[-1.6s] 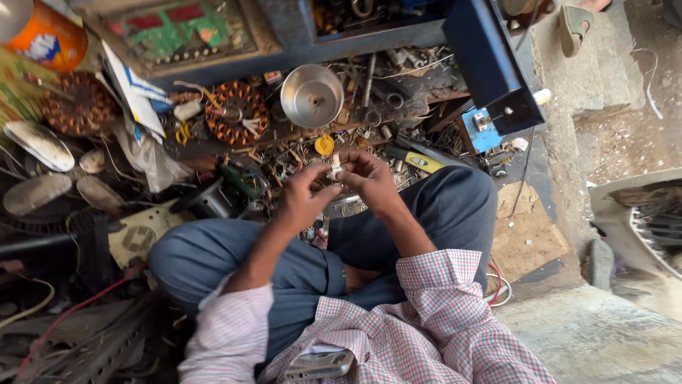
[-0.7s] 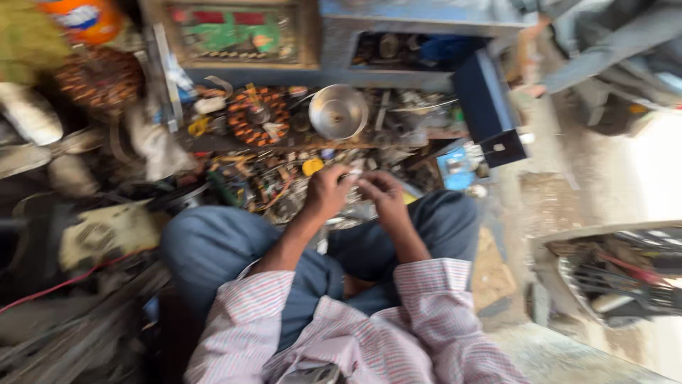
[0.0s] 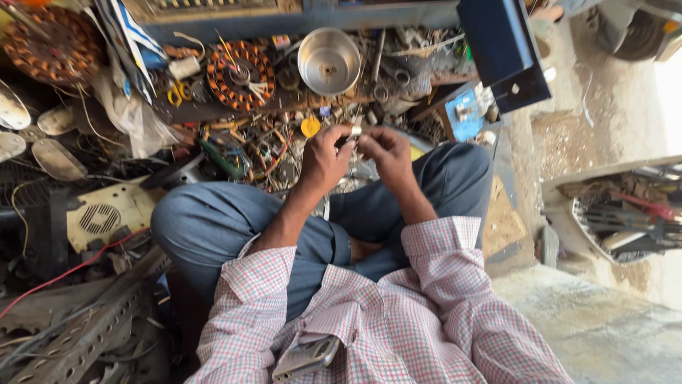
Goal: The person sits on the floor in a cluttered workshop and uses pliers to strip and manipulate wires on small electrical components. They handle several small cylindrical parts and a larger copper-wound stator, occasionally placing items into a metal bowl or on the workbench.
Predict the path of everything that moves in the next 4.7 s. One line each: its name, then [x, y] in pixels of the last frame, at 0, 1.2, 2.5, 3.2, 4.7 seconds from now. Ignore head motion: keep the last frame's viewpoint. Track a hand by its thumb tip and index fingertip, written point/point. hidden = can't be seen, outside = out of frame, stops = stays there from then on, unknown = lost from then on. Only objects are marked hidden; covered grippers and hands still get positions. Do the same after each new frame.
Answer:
steel mixer jar (metal bowl): [328, 62] [396, 139] [387, 141] [329, 96] [299, 67]
cream plastic coupler with metal shaft: [354, 132] [382, 140] hidden [343, 187] [344, 178]
left hand: [355, 142]/[351, 130] [387, 168]/[378, 159] [293, 82]/[289, 75] [329, 171]/[338, 174] [358, 183]/[347, 165]
right hand: [363, 139]/[360, 136] [412, 127]/[399, 121] [404, 135]/[395, 130] [350, 86]/[345, 86] [410, 36]/[423, 22]

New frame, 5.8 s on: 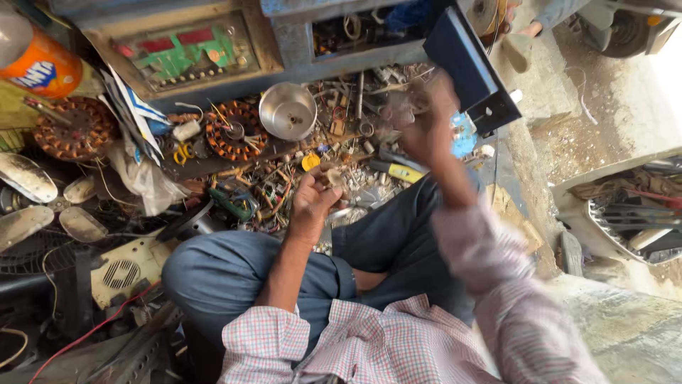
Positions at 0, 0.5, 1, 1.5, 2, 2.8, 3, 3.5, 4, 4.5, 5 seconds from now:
cream plastic coupler with metal shaft: [329, 176] [338, 179] [330, 171] [314, 171] [318, 177] [323, 182] [322, 188] [326, 187] [324, 187] [322, 188] [323, 181]
long-nose pliers with dark handles: hidden hidden [432, 71] [354, 174] [357, 179] [354, 184] [348, 187] [358, 180] [343, 204] [360, 185] [351, 192]
left hand: [337, 191]/[333, 170] [339, 189]/[340, 169] [334, 178]/[334, 163] [318, 173]/[318, 158] [330, 189]/[318, 163] [337, 192]/[327, 165] [336, 190]/[333, 167] [339, 190]/[333, 165] [330, 186]/[343, 181] [331, 184]/[329, 179] [329, 185]/[322, 183]
right hand: [395, 109]/[408, 80] outside [419, 98]/[427, 90] [353, 191]/[350, 204] [351, 200]/[351, 195] [347, 203]/[355, 202] [347, 206]/[352, 203] [351, 203]/[358, 201] [346, 223]/[347, 217] [352, 205]/[353, 200] [347, 208]/[359, 205]

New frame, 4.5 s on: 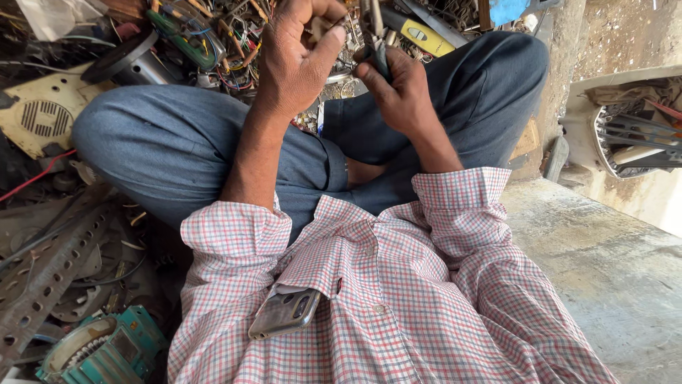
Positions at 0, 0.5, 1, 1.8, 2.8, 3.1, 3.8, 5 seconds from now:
cream plastic coupler with metal shaft: [322, 30] [324, 19] [283, 29] [310, 37] [309, 56] [312, 47] hidden [317, 6]
long-nose pliers with dark handles: [376, 37] [360, 47] [350, 48] [343, 55] [350, 63] [354, 58] [364, 30] hidden
left hand: [337, 27]/[335, 16] [333, 27]/[323, 21] [302, 31]/[286, 13] [343, 40]/[335, 18] [331, 80]/[322, 58] [324, 56]/[313, 42] [352, 34]/outside outside
right hand: [359, 68]/[361, 60] [351, 71]/[369, 69] [335, 74]/[352, 69] [330, 76]/[347, 61] [339, 80]/[353, 66] [346, 75]/[359, 62] [344, 51]/[360, 54] outside

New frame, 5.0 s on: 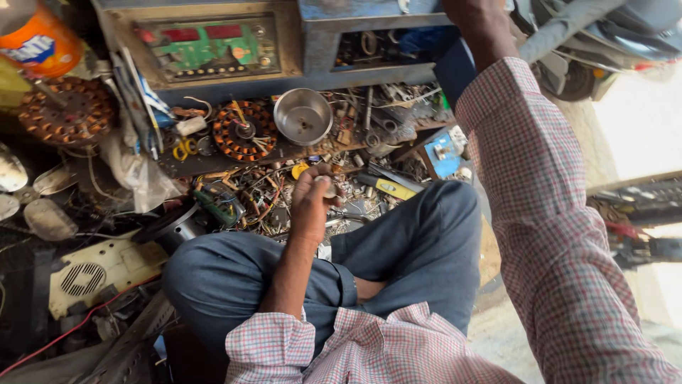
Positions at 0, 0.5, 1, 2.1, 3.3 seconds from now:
cream plastic coupler with metal shaft: [328, 188] [355, 174] [363, 182] [336, 193] [375, 158]
left hand: [325, 179]/[328, 169] [351, 185]/[346, 161] [368, 190]/[366, 167] [354, 202]/[338, 177] [353, 246]/[345, 233]
right hand: [455, 23]/[468, 13] [368, 171]/[367, 162] [375, 171]/[371, 177] [348, 181]/[346, 180] [380, 147]/[373, 151]

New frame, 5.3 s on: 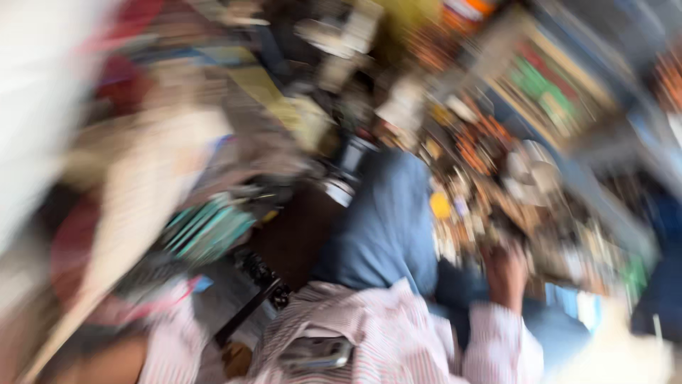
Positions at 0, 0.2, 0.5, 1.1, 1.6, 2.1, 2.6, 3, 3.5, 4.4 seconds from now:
cream plastic coupler with metal shaft: hidden hidden [467, 244] [481, 242] [483, 244] [489, 243] [491, 247] [493, 247] [485, 247] [474, 226]
right hand: [482, 244]/[491, 247] [486, 247]/[491, 243] [478, 246]/[476, 244] [487, 248]/[478, 244] [485, 253]/[483, 256] [505, 259]/[495, 262] [504, 256]/[495, 256] [506, 256]/[499, 256] [497, 252]/[491, 254] [516, 258]/[509, 260]

